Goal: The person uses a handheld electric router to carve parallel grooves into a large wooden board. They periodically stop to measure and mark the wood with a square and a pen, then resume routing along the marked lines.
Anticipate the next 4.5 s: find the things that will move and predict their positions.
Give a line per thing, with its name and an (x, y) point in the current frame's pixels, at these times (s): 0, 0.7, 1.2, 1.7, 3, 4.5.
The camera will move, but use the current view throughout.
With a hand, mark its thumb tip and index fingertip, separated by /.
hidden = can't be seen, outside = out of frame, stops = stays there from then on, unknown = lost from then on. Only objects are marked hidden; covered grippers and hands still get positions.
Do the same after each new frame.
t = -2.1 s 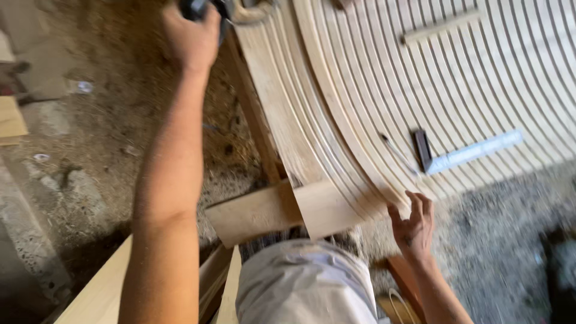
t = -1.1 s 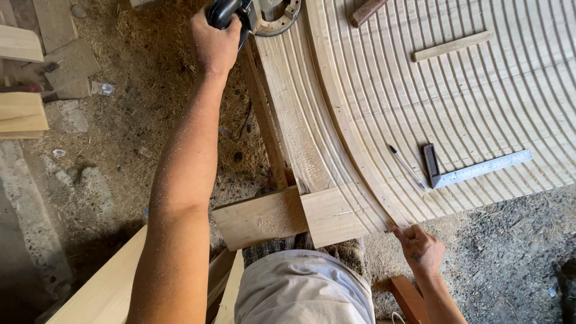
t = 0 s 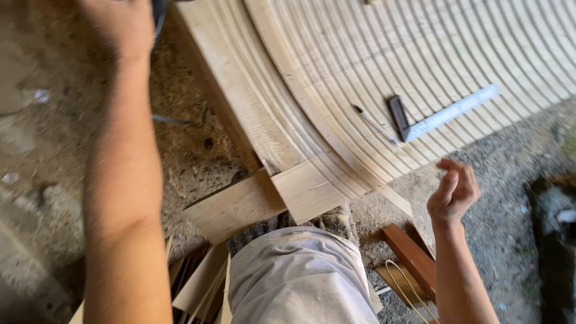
green and grey electric router: (162, 9) outside outside hidden hidden outside
long curved wooden guide strip: (304, 103) (287, 73) (290, 74) (286, 79) (297, 93) (284, 39)
left hand: outside outside outside (157, 10)/(127, 12) unknown
right hand: (451, 174)/(441, 166) (283, 79)/(294, 29) (275, 71)/(273, 27) (257, 59)/(255, 9) (281, 68)/(271, 30) (283, 79)/(281, 46)

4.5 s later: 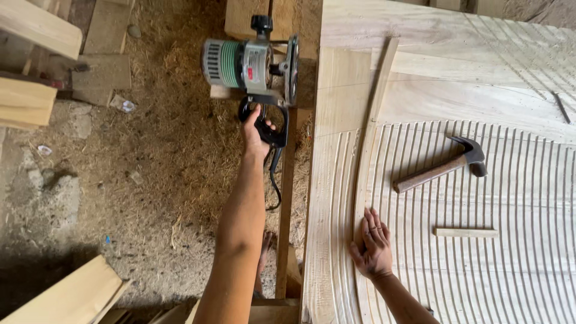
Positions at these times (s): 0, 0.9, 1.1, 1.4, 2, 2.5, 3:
green and grey electric router: (252, 70) (281, 75) (281, 75) (281, 75) (281, 75) (281, 75) (250, 69)
claw hammer with wooden handle: (447, 167) (452, 156) (451, 159) (358, 142) (354, 133) (437, 160) (437, 160)
left hand: (259, 104)/(261, 105) (438, 175)/(432, 160) (437, 186)/(429, 175) (362, 168)/(354, 164) (355, 155)/(346, 157) (377, 150)/(372, 146) (264, 111)/(261, 113)
right hand: (354, 237)/(364, 211) (350, 238)/(353, 218) (348, 238)/(354, 219) (354, 240)/(366, 212) stops

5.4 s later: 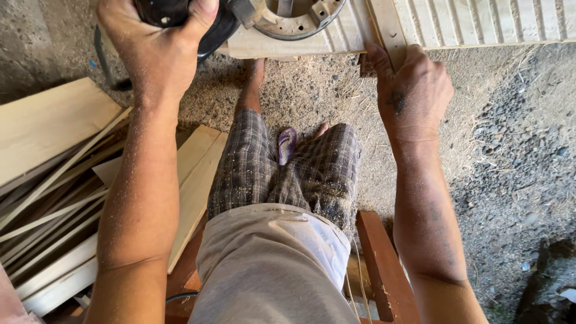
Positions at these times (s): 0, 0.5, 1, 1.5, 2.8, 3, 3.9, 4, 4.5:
green and grey electric router: (261, 14) (282, 7) outside outside outside stops
claw hammer with wooden handle: hidden hidden hidden hidden outside outside (371, 67) (365, 72) (307, 10)
long curved wooden guide strip: (387, 22) (392, 34) outside outside outside outside outside outside outside
left hand: outside (230, 18)/(204, 15) (281, 54)/(262, 39) outside unknown
right hand: (377, 49)/(397, 76) (377, 68)/(395, 90) (394, 84)/(411, 100) (397, 75)/(407, 97) (393, 73)/(400, 98) (387, 71)/(391, 100) (391, 69)/(396, 89) (385, 66)/(399, 86) (395, 67)/(403, 86)

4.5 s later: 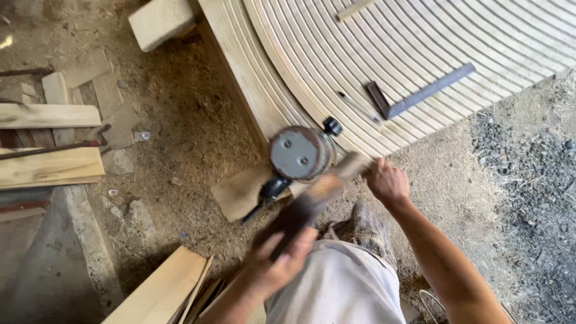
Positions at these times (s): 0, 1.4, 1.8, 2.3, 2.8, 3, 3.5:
green and grey electric router: (301, 155) (301, 155) (318, 160) (235, 44) (232, 14) (229, 12) (239, 24)
claw hammer with wooden handle: (306, 207) outside stops
long curved wooden guide strip: (284, 70) (238, 39) stops
left hand: (308, 235)/(308, 219) (269, 90)/(270, 105) (297, 205)/(292, 195) (201, 70)/(198, 72) (233, 152)/(219, 150) (252, 215)/(253, 216) (206, 92)/(187, 97)
right hand: (365, 165)/(380, 169) (344, 129)/(349, 124) (332, 129)/(337, 133) (279, 42)/(275, 48) (243, 8)/(241, 8) (234, 2)/(230, 3) (255, 8)/(256, 18)

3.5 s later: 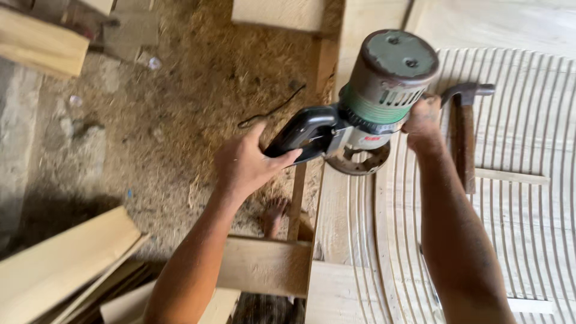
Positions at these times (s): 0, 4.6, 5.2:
green and grey electric router: (380, 99) hidden (375, 191)

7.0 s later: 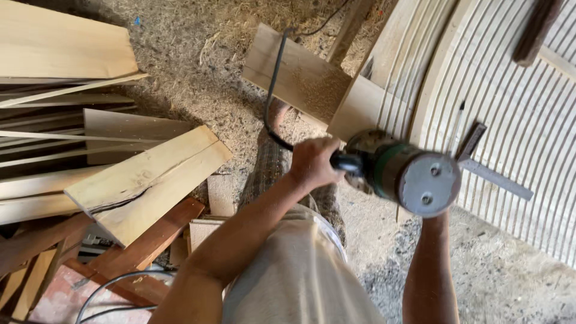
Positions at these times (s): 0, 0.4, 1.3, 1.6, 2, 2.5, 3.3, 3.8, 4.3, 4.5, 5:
green and grey electric router: (403, 173) (412, 151) (409, 150) (404, 120) (413, 67) outside outside outside outside outside outside
left hand: (347, 158)/(334, 154) (359, 135)/(344, 132) (358, 132)/(345, 128) (358, 95)/(343, 91) (371, 22)/(355, 19) outside unknown
right hand: (422, 166)/(432, 148) (428, 144)/(444, 128) (425, 135)/(434, 128) (421, 126)/(425, 125) (429, 78)/(428, 81) outside/(462, 10) outside unknown

